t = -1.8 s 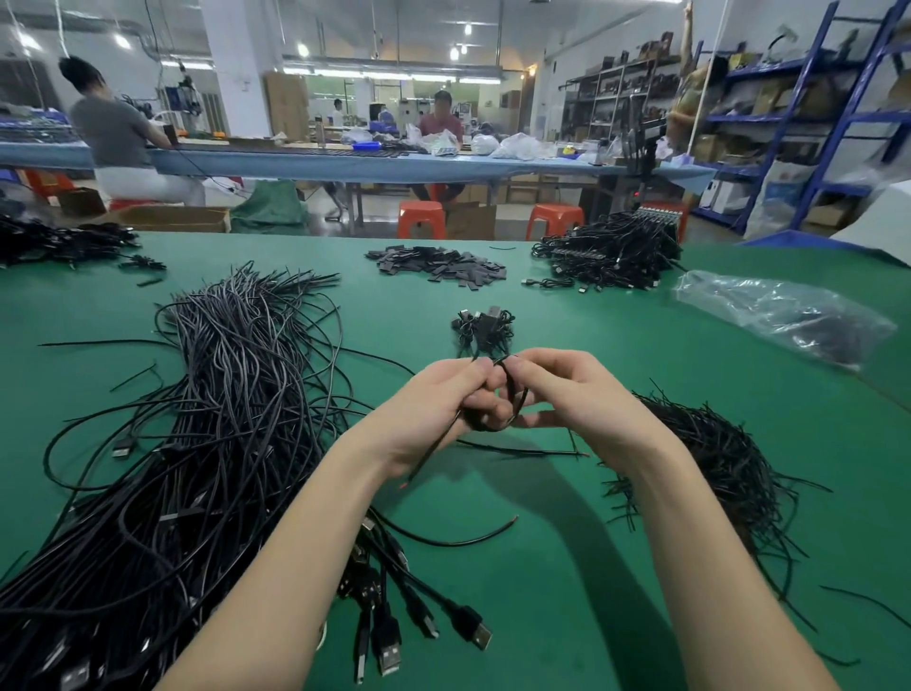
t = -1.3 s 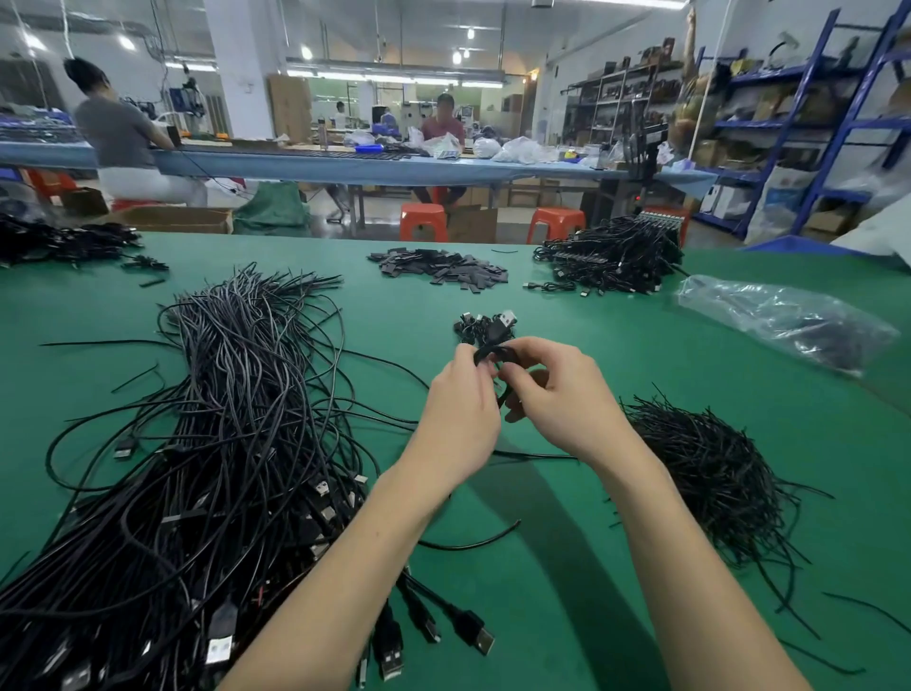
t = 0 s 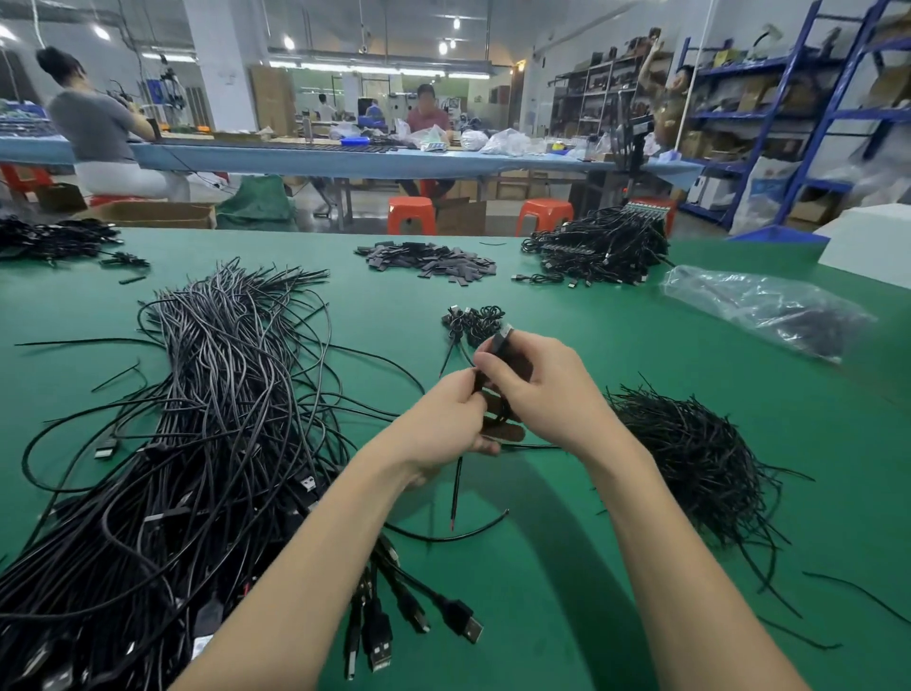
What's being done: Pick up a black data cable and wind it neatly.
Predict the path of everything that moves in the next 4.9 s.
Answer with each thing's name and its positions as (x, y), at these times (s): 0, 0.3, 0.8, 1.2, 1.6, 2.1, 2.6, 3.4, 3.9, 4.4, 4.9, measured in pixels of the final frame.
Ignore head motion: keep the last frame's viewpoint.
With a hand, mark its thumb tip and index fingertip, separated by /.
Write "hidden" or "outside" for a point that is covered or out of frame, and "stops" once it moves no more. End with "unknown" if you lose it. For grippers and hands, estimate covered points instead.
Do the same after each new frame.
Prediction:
black USB data cable: (491, 379) (496, 379) (482, 370) (473, 365) (478, 360) (477, 352) (480, 357) (463, 398) (475, 383) (478, 376) (497, 388)
black twist tie: hidden hidden (552, 416) (535, 362) (474, 370) (464, 374) (487, 379) (486, 386) (484, 379) (482, 366) (503, 382)
left hand: (479, 397)/(518, 390) (493, 375)/(508, 388) (464, 381)/(460, 385) (456, 380)/(451, 382) (466, 374)/(463, 376) (453, 352)/(456, 370) (469, 350)/(465, 365) (489, 394)/(479, 392) (487, 384)/(484, 375) (480, 378)/(477, 358) (474, 373)/(497, 376)
right hand: (479, 357)/(478, 366) (491, 356)/(493, 372) (555, 434)/(566, 429) (542, 375)/(533, 371) (483, 380)/(471, 380) (475, 381)/(476, 375) (492, 388)/(477, 382) (492, 392)/(499, 385) (486, 379)/(489, 386) (492, 363)/(493, 373) (490, 381)/(485, 381)

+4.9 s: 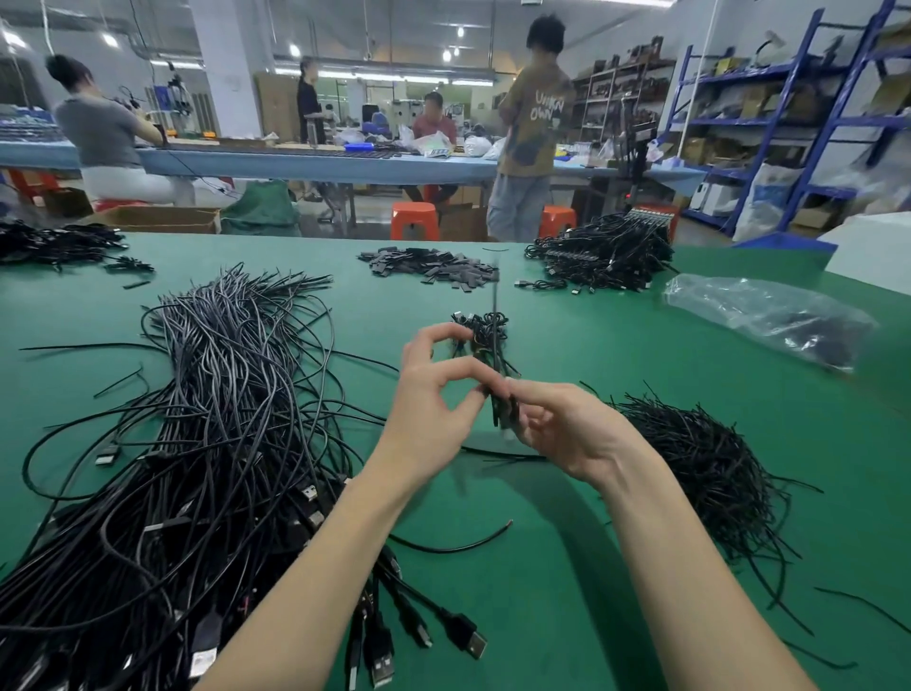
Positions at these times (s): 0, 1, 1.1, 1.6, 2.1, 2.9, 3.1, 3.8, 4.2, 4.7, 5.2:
black USB data cable: (501, 396) (492, 400) (494, 400) (478, 383) (480, 383) (473, 382) (480, 380) (475, 386) (477, 388) (482, 380) (482, 330)
black twist tie: (507, 390) (502, 394) (505, 390) (492, 382) (491, 384) (484, 383) (491, 380) (488, 388) (486, 391) hidden hidden
left hand: (477, 381)/(501, 384) (479, 395)/(506, 389) (476, 385)/(509, 388) (479, 387)/(471, 360) (480, 387)/(474, 363) (474, 387)/(465, 363) (480, 387)/(470, 361) (472, 385)/(465, 367) (476, 390)/(467, 369) (467, 381)/(465, 380) (480, 441)/(465, 430)
right hand: (493, 389)/(489, 389) (493, 392)/(490, 392) (501, 388)/(498, 386) (505, 392)/(508, 367) (492, 392)/(491, 383) (490, 400)/(487, 383) (496, 381)/(495, 384) (493, 394)/(490, 381) (494, 397)/(489, 395) (486, 391)/(493, 383) (493, 339)/(483, 315)

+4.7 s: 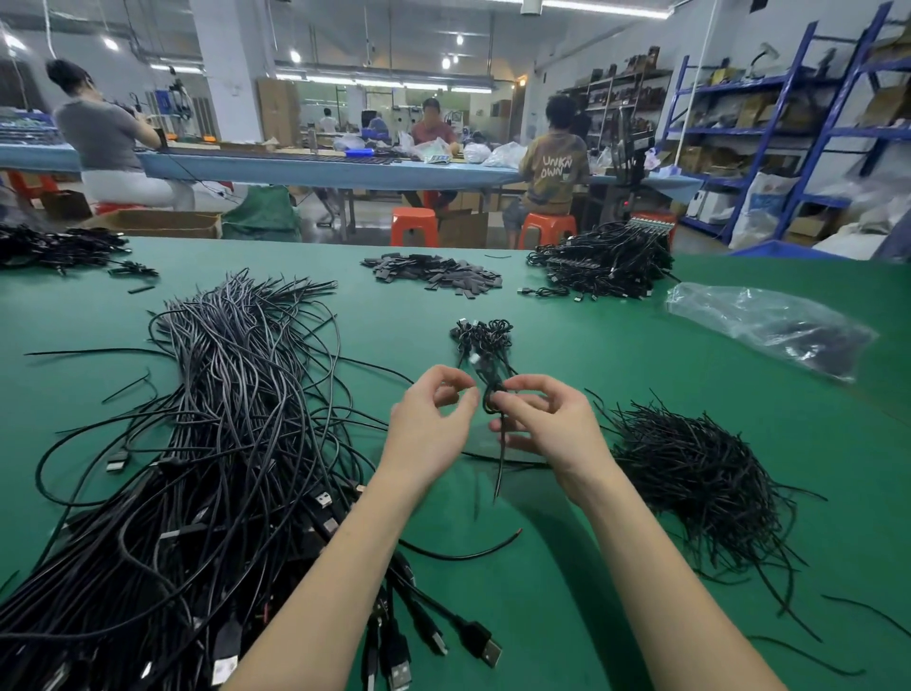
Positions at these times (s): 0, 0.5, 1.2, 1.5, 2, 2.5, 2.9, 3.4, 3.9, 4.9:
black USB data cable: (491, 388) (488, 338) (485, 343) hidden hidden hidden hidden hidden hidden hidden
black USB data cable: (510, 462) (495, 457) (483, 444) (499, 402) (522, 324) (568, 338) (576, 345) (508, 384) (512, 352) (469, 398)
left hand: (476, 388)/(474, 387) (488, 448)/(473, 437) (472, 427)/(482, 426) (482, 402)/(472, 409) (485, 347)/(459, 396) (507, 326)/(524, 327) (473, 400)/(470, 429) (494, 373)/(495, 382) (464, 387)/(460, 378) (477, 334)/(511, 374)
right hand: (495, 398)/(501, 390) (499, 346)/(489, 323) (483, 436)/(482, 435) (522, 408)/(513, 419) (545, 384)/(550, 379) (467, 394)/(446, 406) (623, 333)/(599, 333) (509, 410)/(558, 428) (544, 352)/(529, 353) (497, 406)/(492, 441)

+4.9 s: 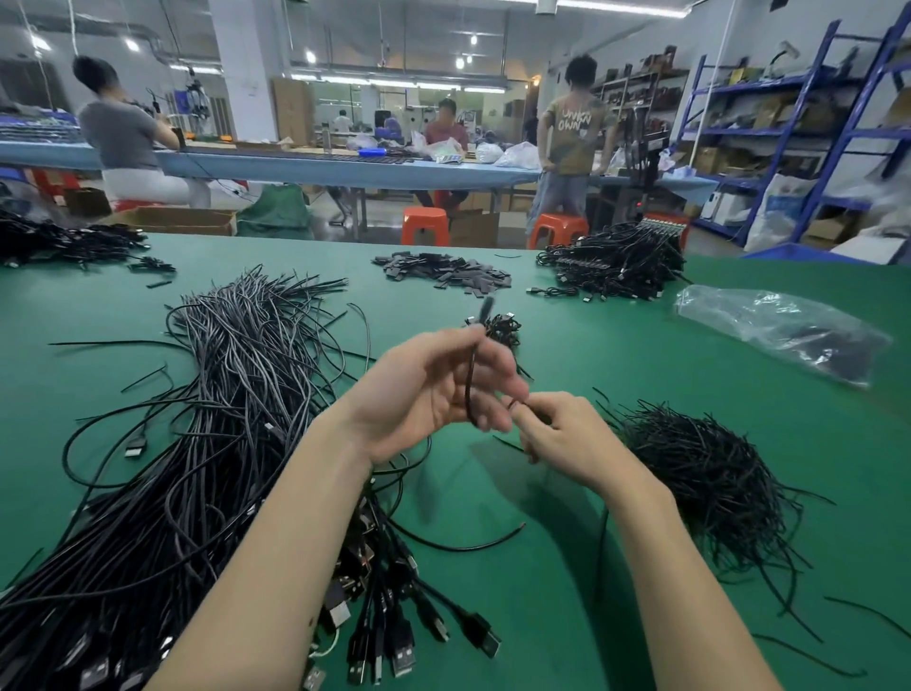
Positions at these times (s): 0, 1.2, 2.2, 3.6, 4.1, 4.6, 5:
black USB data cable: (475, 392) (489, 385) (487, 392) (489, 360) (509, 362) (510, 376) (490, 372)
left hand: (483, 329)/(516, 368) (489, 354)/(519, 383) (486, 364)/(507, 396) (483, 367)/(498, 362) (503, 390)/(510, 380) (492, 380)/(493, 383) (466, 383)/(474, 384)
right hand: (503, 402)/(497, 435) (519, 356)/(510, 343) (532, 371)/(497, 354) (496, 365)/(490, 358) (501, 353)/(502, 359) (535, 352)/(521, 376) (546, 449)/(553, 440)

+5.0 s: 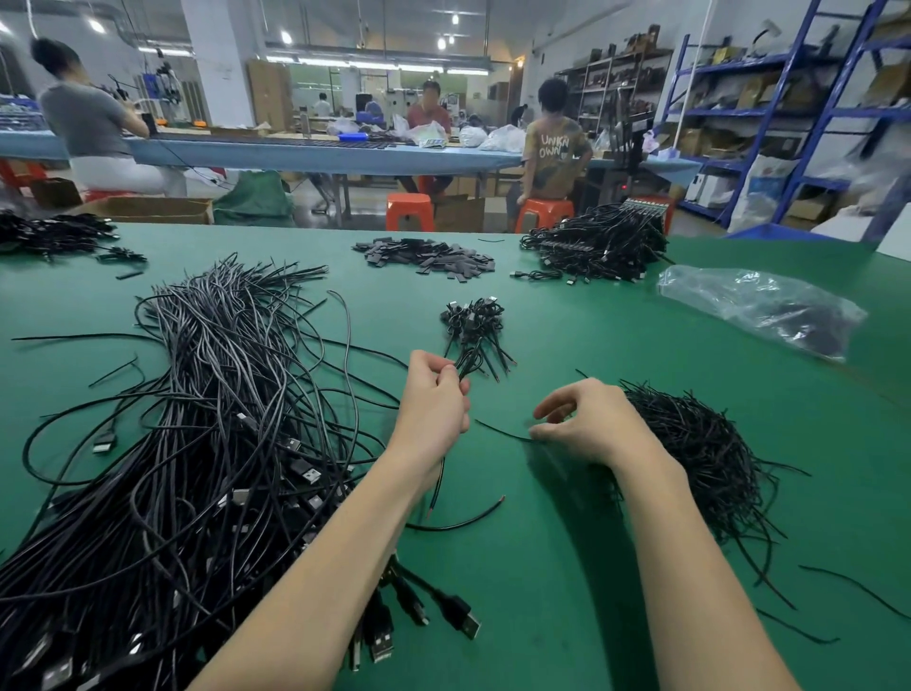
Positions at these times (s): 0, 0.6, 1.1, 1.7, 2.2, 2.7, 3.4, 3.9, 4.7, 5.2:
black USB data cable: (470, 356) (465, 353) (468, 358) (524, 399) (488, 388) (470, 382) (494, 365) (471, 341) (490, 343) (469, 359)
black twist tie: (508, 435) (464, 355) (465, 372) (520, 400) (494, 379) (493, 360) (502, 347) (488, 354) (498, 355) (478, 355)
left hand: (446, 368)/(453, 369) (447, 360)/(453, 369) (452, 355)/(456, 372) (506, 394)/(495, 400) (495, 398)/(492, 401) (489, 377)/(496, 363) (494, 360)/(493, 348) (479, 355)/(476, 331) (486, 370)/(484, 349) (475, 359)/(473, 353)
right hand: (528, 432)/(535, 423) (472, 358)/(463, 348) (476, 380)/(460, 372) (522, 409)/(538, 381) (504, 378)/(527, 358) (502, 370)/(493, 370) (511, 353)/(508, 355) (509, 354)/(508, 330) (496, 357)/(496, 354) (480, 364)/(482, 357)

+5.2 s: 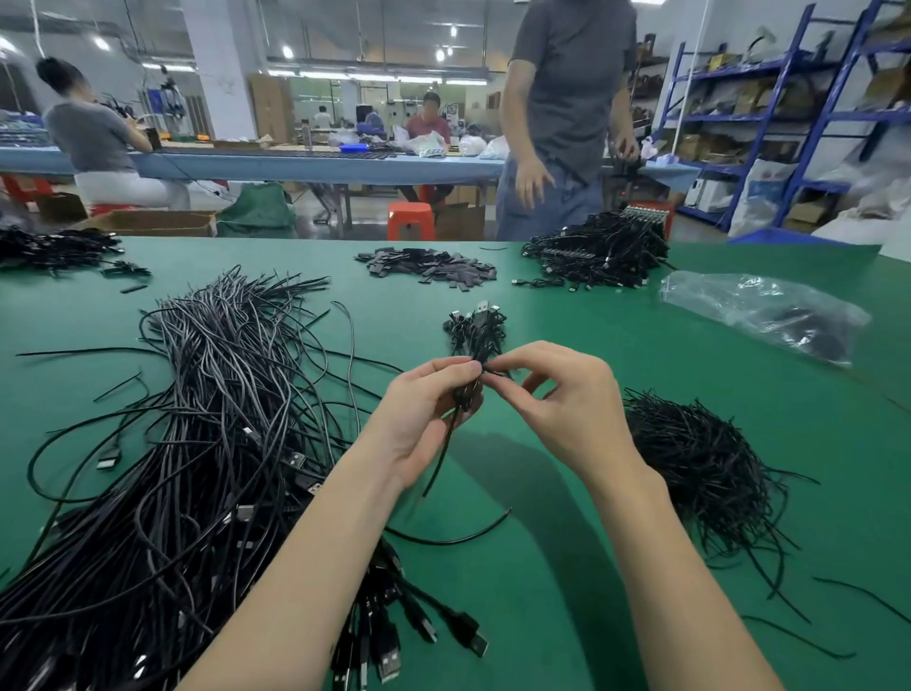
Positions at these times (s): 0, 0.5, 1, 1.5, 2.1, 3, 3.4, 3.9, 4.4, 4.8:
black USB data cable: (474, 370) (468, 369) (472, 386) (487, 361) (480, 367) (464, 376) (476, 370) (464, 325) (461, 331) hidden
left hand: (480, 371)/(478, 364) (475, 368)/(475, 366) (484, 384)/(480, 383) (490, 371)/(482, 370) (486, 369)/(477, 368) (464, 380)/(459, 380) (452, 376)/(460, 366) (443, 382)/(449, 381) (437, 381)/(436, 381) (459, 354)/(460, 369)
right hand: (485, 376)/(487, 369) (494, 391)/(484, 356) (486, 382)/(489, 376) (493, 366)/(497, 379) (499, 379)/(496, 383) (472, 378)/(472, 383) (477, 381)/(495, 369) (453, 344)/(461, 340) (462, 368)/(453, 371) (421, 463)/(398, 468)

